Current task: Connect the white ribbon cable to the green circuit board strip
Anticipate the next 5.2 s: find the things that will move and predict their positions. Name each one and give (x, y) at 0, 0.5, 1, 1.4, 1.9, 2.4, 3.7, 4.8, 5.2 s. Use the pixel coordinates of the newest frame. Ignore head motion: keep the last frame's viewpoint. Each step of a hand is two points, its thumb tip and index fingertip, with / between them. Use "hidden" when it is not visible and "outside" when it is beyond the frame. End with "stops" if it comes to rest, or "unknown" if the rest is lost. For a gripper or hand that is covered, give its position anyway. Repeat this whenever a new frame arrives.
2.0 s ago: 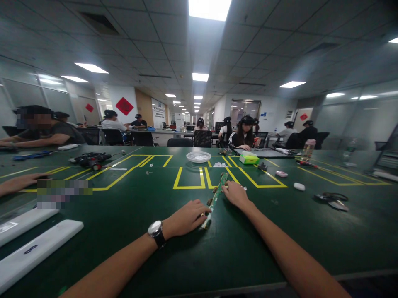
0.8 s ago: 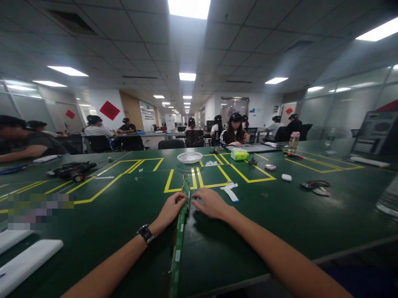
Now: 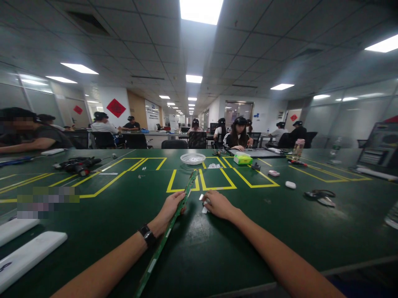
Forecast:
green circuit board strip: (173, 222) (173, 223) (171, 225) (172, 226) (170, 231) (170, 234) stops
white ribbon cable: (205, 207) (213, 216) (209, 228) (211, 231) (198, 235) (197, 233) stops
right hand: (205, 205)/(203, 201) (205, 208)/(207, 200) (195, 214)/(199, 204) (196, 212)/(199, 206) (189, 206)/(194, 215) (191, 206)/(194, 212) (193, 202)/(195, 209) (195, 200)/(195, 209) (196, 204)/(194, 208)

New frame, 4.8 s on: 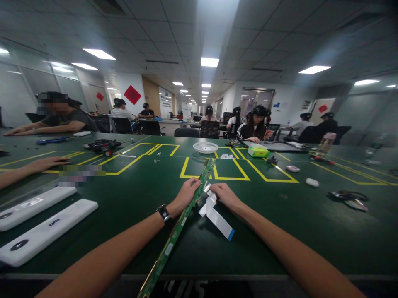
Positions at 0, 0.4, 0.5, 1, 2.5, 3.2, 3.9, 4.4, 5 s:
green circuit board strip: (184, 216) (184, 216) (184, 217) (184, 217) (187, 217) (187, 217) (187, 217) (204, 199) (217, 184)
white ribbon cable: (215, 216) (213, 216) (213, 216) (215, 216) (222, 214) (223, 213) (223, 214) (228, 206) (239, 192)
left hand: (202, 181)/(200, 186) (203, 181)/(200, 186) (203, 181)/(200, 186) (202, 181)/(200, 186) (205, 184)/(208, 186) stops
right hand: (210, 187)/(209, 196) (210, 191)/(208, 195) (210, 190)/(208, 195) (210, 187)/(208, 196) (208, 190)/(210, 196) (212, 181)/(211, 195) (210, 192)/(212, 197) (214, 188)/(215, 193) (237, 180)/(239, 180)

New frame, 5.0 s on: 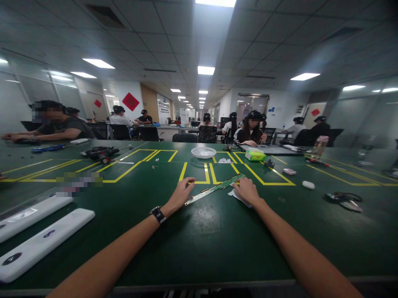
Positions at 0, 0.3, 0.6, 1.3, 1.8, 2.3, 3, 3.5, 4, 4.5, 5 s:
green circuit board strip: (215, 189) (210, 190) (216, 183) (213, 187) (212, 187) (209, 211) (214, 221) (214, 222) (214, 223) (211, 222) (191, 220)
white ribbon cable: (237, 196) (225, 195) (229, 190) (229, 189) (229, 191) (229, 194) (224, 204) (226, 207) (229, 208) (227, 209) (227, 201)
left hand: (194, 183)/(197, 180) (195, 184)/(198, 181) (194, 183)/(197, 181) (197, 188)/(200, 187) (203, 200)/(205, 201) (211, 206)/(212, 209) (207, 205)/(212, 201) (205, 204)/(211, 199) (205, 202)/(208, 200) (208, 202)/(208, 194) (207, 203)/(205, 198)
right hand: (234, 184)/(237, 185) (226, 190)/(225, 187) (230, 186)/(230, 183) (231, 187)/(228, 183) (231, 187)/(228, 185) (227, 189)/(226, 188) (220, 195)/(217, 194) (221, 197)/(218, 194) (222, 197)/(217, 194) (219, 196)/(216, 195) (225, 191)/(223, 189)

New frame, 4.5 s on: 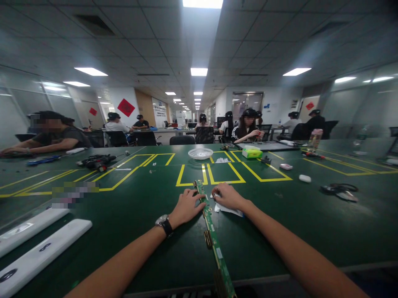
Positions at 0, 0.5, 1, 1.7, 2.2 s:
green circuit board strip: (210, 223) (189, 222) (180, 219) (181, 222) (181, 224)
white ribbon cable: (225, 209) (225, 200) (225, 212) (218, 221) (214, 222)
left hand: (205, 203)/(205, 195) (204, 203)/(202, 199) (197, 201)/(198, 186) (198, 189)/(200, 192) (198, 190)/(201, 189)
right hand: (216, 196)/(213, 195) (222, 191)/(221, 189) (216, 194)/(213, 186) (203, 197)/(207, 201) (201, 196)/(205, 199)

